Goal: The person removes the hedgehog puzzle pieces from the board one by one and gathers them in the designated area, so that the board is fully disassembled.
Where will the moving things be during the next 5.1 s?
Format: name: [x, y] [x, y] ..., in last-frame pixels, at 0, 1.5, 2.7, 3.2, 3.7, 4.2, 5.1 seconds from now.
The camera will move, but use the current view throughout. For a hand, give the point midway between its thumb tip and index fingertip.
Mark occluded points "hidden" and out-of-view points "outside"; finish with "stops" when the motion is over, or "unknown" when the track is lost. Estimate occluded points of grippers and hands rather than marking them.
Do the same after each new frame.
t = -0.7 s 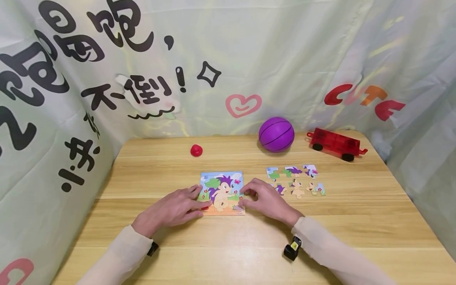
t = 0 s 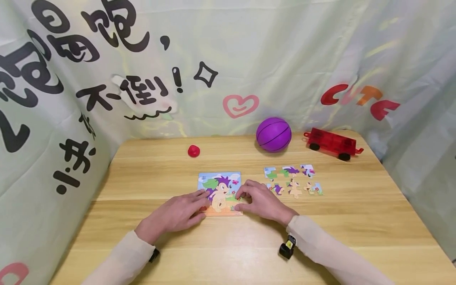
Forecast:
puzzle corner piece with grass and purple rock: [234, 205] [234, 204] [233, 204] [233, 204] [232, 203] [234, 203] [281, 199]
right hand: [239, 206] [235, 203] [233, 204] [234, 204] [232, 203] [237, 202] [285, 195]

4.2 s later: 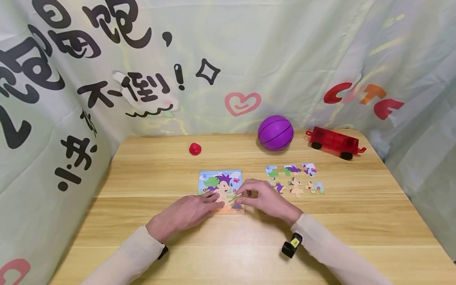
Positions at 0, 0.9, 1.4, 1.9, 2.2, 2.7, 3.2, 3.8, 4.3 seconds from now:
puzzle corner piece with grass and purple rock: [236, 201] [283, 198] [312, 199] [326, 205] stops
right hand: [239, 200] [287, 194] [320, 195] [333, 201] [331, 202] stops

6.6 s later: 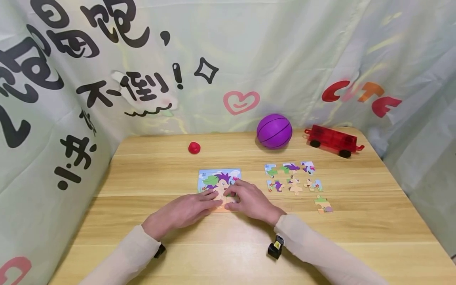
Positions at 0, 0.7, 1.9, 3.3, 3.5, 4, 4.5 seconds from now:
left hand: [219, 208] [210, 210] stops

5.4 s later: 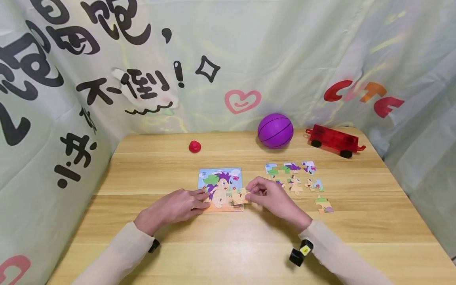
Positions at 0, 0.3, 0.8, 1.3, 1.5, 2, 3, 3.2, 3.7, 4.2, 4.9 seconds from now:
puzzle piece with beige hedgehog belly: [239, 197] [264, 196] [295, 199] [300, 203] stops
right hand: [250, 195] [277, 197] [308, 199] [312, 202] [313, 204] [314, 205] [314, 205] [313, 205] [314, 204] [307, 197] [258, 191]

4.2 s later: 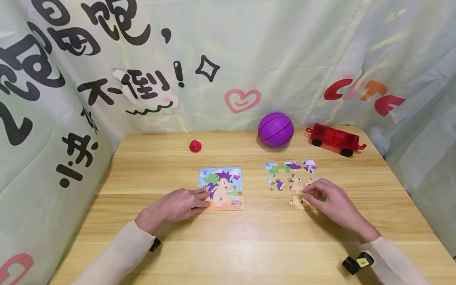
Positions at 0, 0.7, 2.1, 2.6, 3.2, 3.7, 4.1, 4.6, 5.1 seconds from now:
puzzle corner piece with red mushroom: hidden hidden [206, 202] [206, 202] [206, 202] [206, 202] [206, 201] [208, 199] [223, 196]
left hand: [209, 211] [209, 210] [206, 209] [206, 209] [205, 209] [204, 205] stops
right hand: [307, 196] [258, 190] [223, 204] [219, 202] [215, 202] [215, 201] [215, 201] [216, 196] [229, 193]

